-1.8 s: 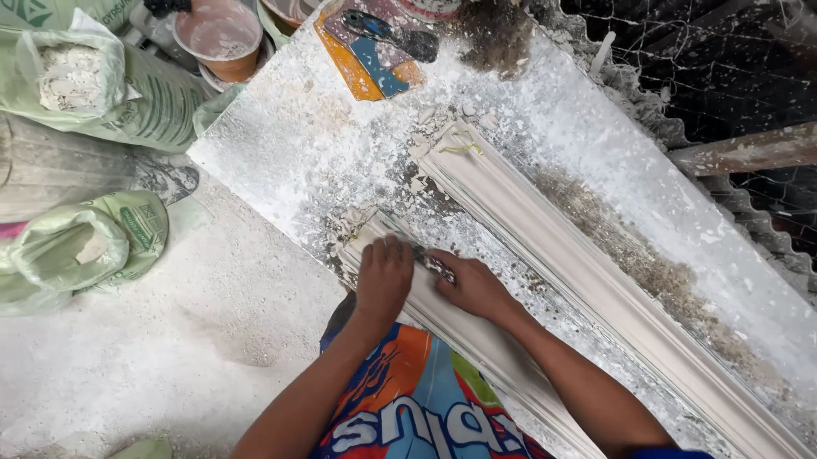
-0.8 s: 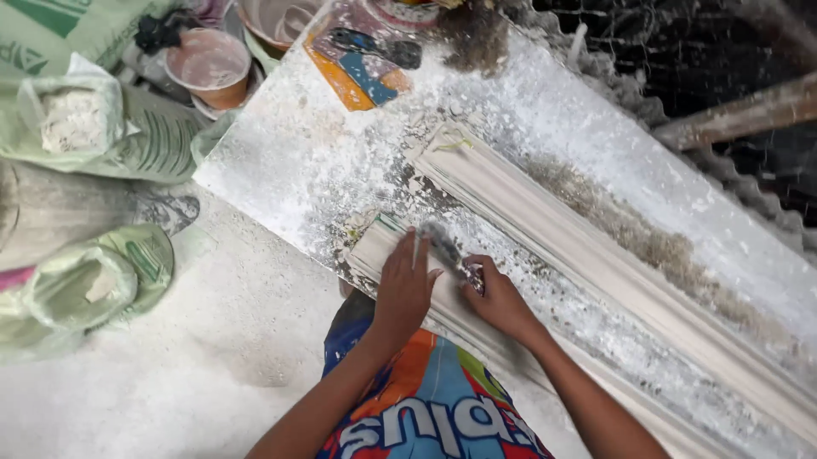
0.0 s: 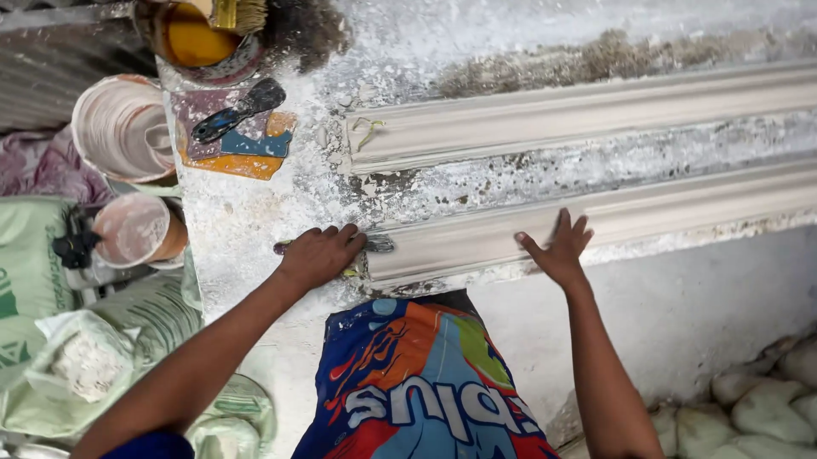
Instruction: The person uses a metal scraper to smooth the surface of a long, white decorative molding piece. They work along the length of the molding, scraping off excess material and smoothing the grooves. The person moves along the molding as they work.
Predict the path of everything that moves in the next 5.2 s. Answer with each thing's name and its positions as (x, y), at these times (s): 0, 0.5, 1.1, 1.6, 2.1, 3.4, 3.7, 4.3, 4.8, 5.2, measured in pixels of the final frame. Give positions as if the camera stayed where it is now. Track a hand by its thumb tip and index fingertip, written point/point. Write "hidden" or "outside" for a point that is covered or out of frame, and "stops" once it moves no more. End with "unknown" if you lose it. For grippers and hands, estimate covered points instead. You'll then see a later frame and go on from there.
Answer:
metal scraper with dark patterned handle: (336, 245) (342, 241) (358, 242) (366, 246) (388, 248) (433, 237) (447, 223) (455, 217) (487, 211) (499, 215)
left hand: (346, 250)/(359, 238) (355, 250)/(365, 241) (368, 253)/(383, 244) (375, 255)/(385, 248) (396, 257)/(405, 250) (445, 249)/(454, 238) (453, 227)/(473, 218) (465, 227)/(480, 218) (500, 219)/(516, 211) (512, 223)/(526, 216)
right hand: (517, 236)/(563, 207) (514, 251)/(565, 221) (511, 259)/(565, 232) (512, 262)/(564, 237) (510, 267)/(559, 242) (509, 264)/(556, 239) (593, 236)/(625, 215) (672, 204)/(695, 210) (672, 216)/(694, 211) (665, 218)/(693, 210)

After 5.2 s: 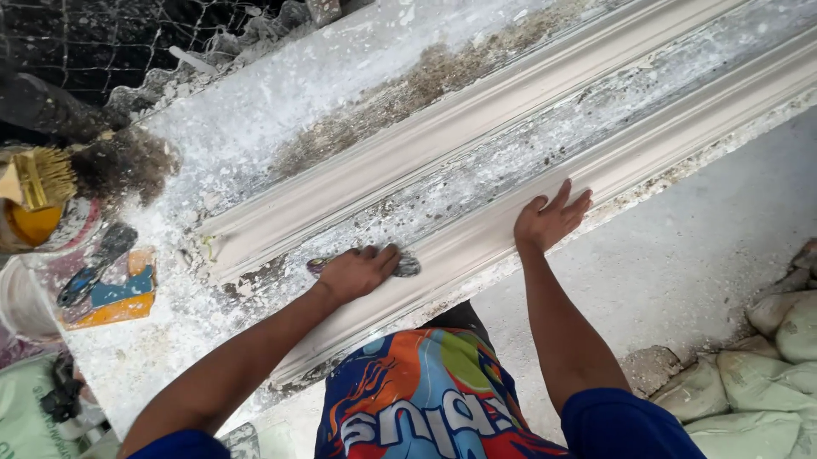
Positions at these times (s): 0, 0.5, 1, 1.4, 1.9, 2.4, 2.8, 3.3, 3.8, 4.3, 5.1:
metal scraper with dark patterned handle: (365, 265) (358, 267) (391, 254) (401, 250) (398, 246) (423, 234) (426, 225) (446, 208) (492, 189) (486, 191) (512, 167)
left hand: (381, 268)/(394, 254) (377, 271)/(385, 257) (412, 256)/(418, 240) (425, 255)/(427, 237) (418, 251)/(425, 233) (443, 239)/(448, 222) (446, 230)/(453, 215) (469, 211)/(473, 198) (512, 194)/(519, 180) (504, 195)/(514, 180) (529, 171)/(539, 160)
right hand: (543, 197)/(568, 180) (541, 197)/(567, 179) (541, 198)/(567, 180) (539, 200)/(565, 181) (538, 198)/(564, 177) (538, 201)/(562, 178) (539, 199)/(563, 177) (605, 167)/(632, 139) (673, 107)/(699, 87) (681, 101)/(710, 78) (687, 97)/(705, 80)

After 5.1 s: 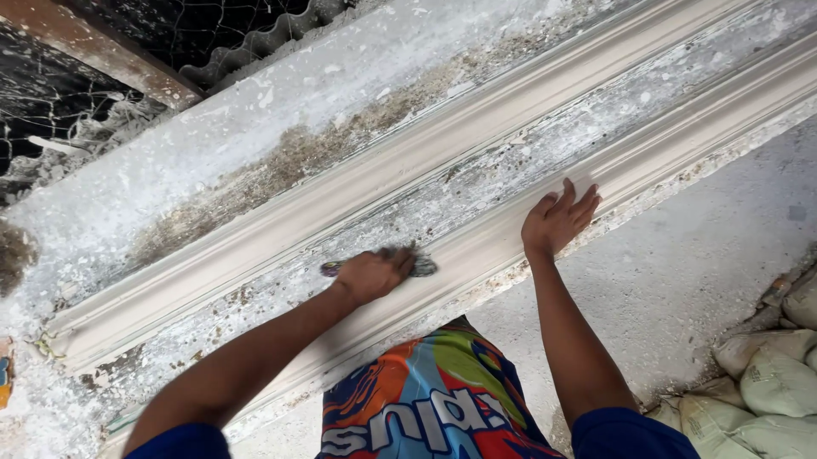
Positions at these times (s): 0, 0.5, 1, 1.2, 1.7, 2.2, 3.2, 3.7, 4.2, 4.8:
metal scraper with dark patterned handle: (379, 266) (407, 253) (409, 257) (438, 240) (443, 225) (443, 182) (469, 223) (436, 237) (456, 223) (468, 215)
left hand: (395, 272)/(409, 258) (426, 258)/(435, 242) (424, 260)/(437, 244) (452, 242)/(465, 229) (462, 232)/(471, 217) (481, 177)/(476, 171) (476, 210)/(466, 188) (456, 228)/(455, 216) (479, 226)/(482, 216) (490, 216)/(495, 202)
right hand: (551, 196)/(567, 181) (550, 199)/(566, 182) (545, 196)/(557, 179) (545, 197)/(555, 179) (543, 193)/(548, 173) (624, 191)/(633, 164) (602, 136)/(593, 132) (641, 142)/(647, 125) (651, 122)/(656, 105) (652, 129)/(658, 106)

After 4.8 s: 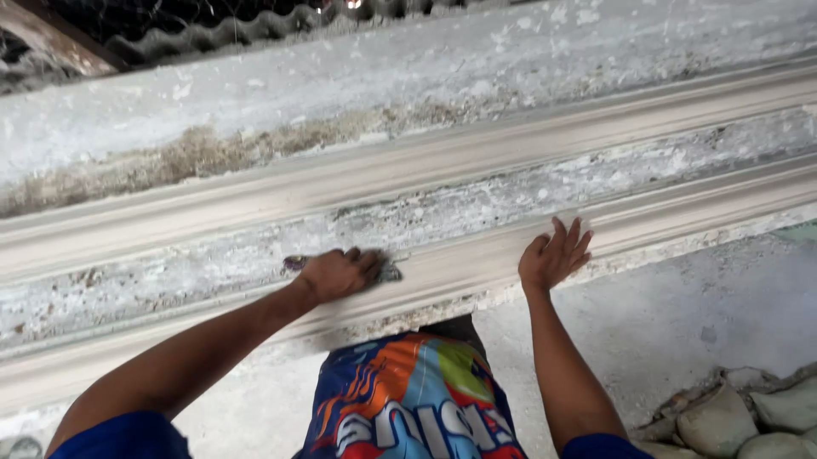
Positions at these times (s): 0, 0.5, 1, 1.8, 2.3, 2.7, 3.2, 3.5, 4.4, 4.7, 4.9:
metal scraper with dark patterned handle: (343, 266) (385, 260) (395, 257) (421, 255) (455, 245) (465, 233) (464, 242) (502, 233) (528, 233) (562, 223) (558, 221)
left hand: (364, 274)/(374, 262) (406, 268)/(411, 261) (415, 266)/(421, 258) (436, 263)/(444, 256) (467, 254)/(477, 247) (489, 229)/(483, 221) (480, 243)/(485, 235) (515, 242)/(518, 235) (544, 240)/(546, 236) (578, 230)/(581, 223) (576, 232)/(573, 228)
right hand: (545, 238)/(554, 219) (539, 241)/(548, 221) (543, 242)/(552, 222) (539, 246)/(548, 225) (544, 251)/(558, 229) (612, 247)/(636, 230) (662, 202)/(685, 195) (659, 212)/(684, 202) (661, 223)/(699, 208) (659, 220)/(696, 202) (674, 231)/(700, 206)

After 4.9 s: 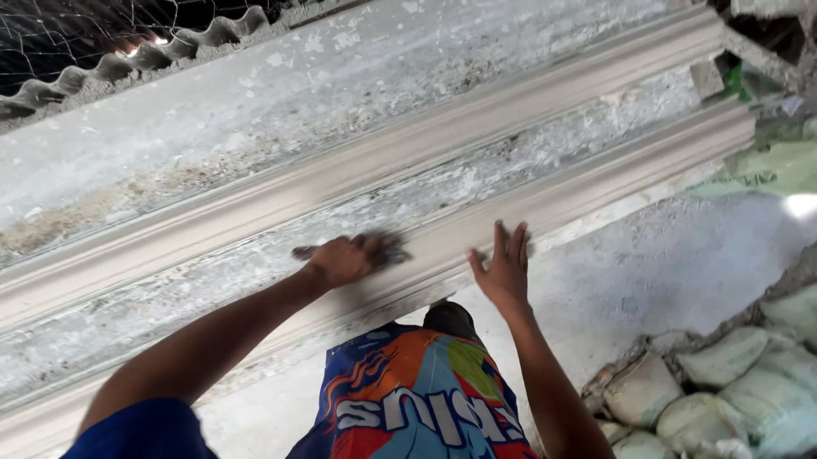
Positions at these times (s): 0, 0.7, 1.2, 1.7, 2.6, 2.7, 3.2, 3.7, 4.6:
metal scraper with dark patterned handle: (351, 252) (356, 248) (397, 249) (444, 240) (480, 223) (475, 221) (484, 228) (521, 217) (577, 215)
left hand: (368, 263)/(374, 256) (378, 252)/(382, 243) (413, 256)/(419, 250) (452, 247)/(460, 244) (507, 229)/(501, 222) (494, 228)/(487, 230) (501, 236)/(496, 234) (541, 230)/(536, 224) (593, 218)/(590, 217)
right hand: (468, 253)/(500, 222) (553, 215)/(589, 188) (556, 225)/(587, 195) (554, 229)/(584, 198) (567, 228)/(578, 199) (586, 219)/(591, 193) (647, 200)/(689, 170) (650, 207)/(692, 178) (660, 223)/(695, 189)

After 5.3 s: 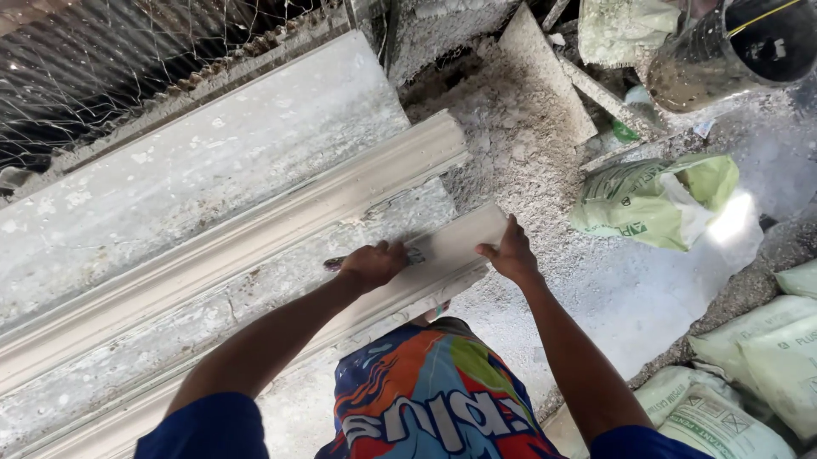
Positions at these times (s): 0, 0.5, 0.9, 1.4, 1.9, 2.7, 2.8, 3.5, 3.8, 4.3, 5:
metal scraper with dark patterned handle: (375, 260) (406, 247) (432, 237) (434, 235) (454, 223) (389, 259) (383, 284) (355, 302) (451, 266) (574, 237) (575, 221)
left hand: (395, 260)/(398, 257) (424, 244)/(425, 243) (449, 233)/(450, 229) (448, 230)/(447, 232) (472, 216)/(468, 220) (396, 245)/(395, 238) (388, 281)/(387, 267) (340, 307)/(358, 291) (407, 277)/(424, 269) (448, 190)/(444, 177) (449, 192)/(436, 174)
right hand: (475, 248)/(509, 218) (476, 252)/(506, 217) (475, 252)/(504, 217) (474, 254)/(503, 218) (472, 253)/(499, 217) (481, 236)/(509, 200) (487, 231)/(521, 197) (364, 346)/(357, 340) (454, 297)/(457, 267) (581, 248)/(575, 242) (580, 229)/(573, 223)

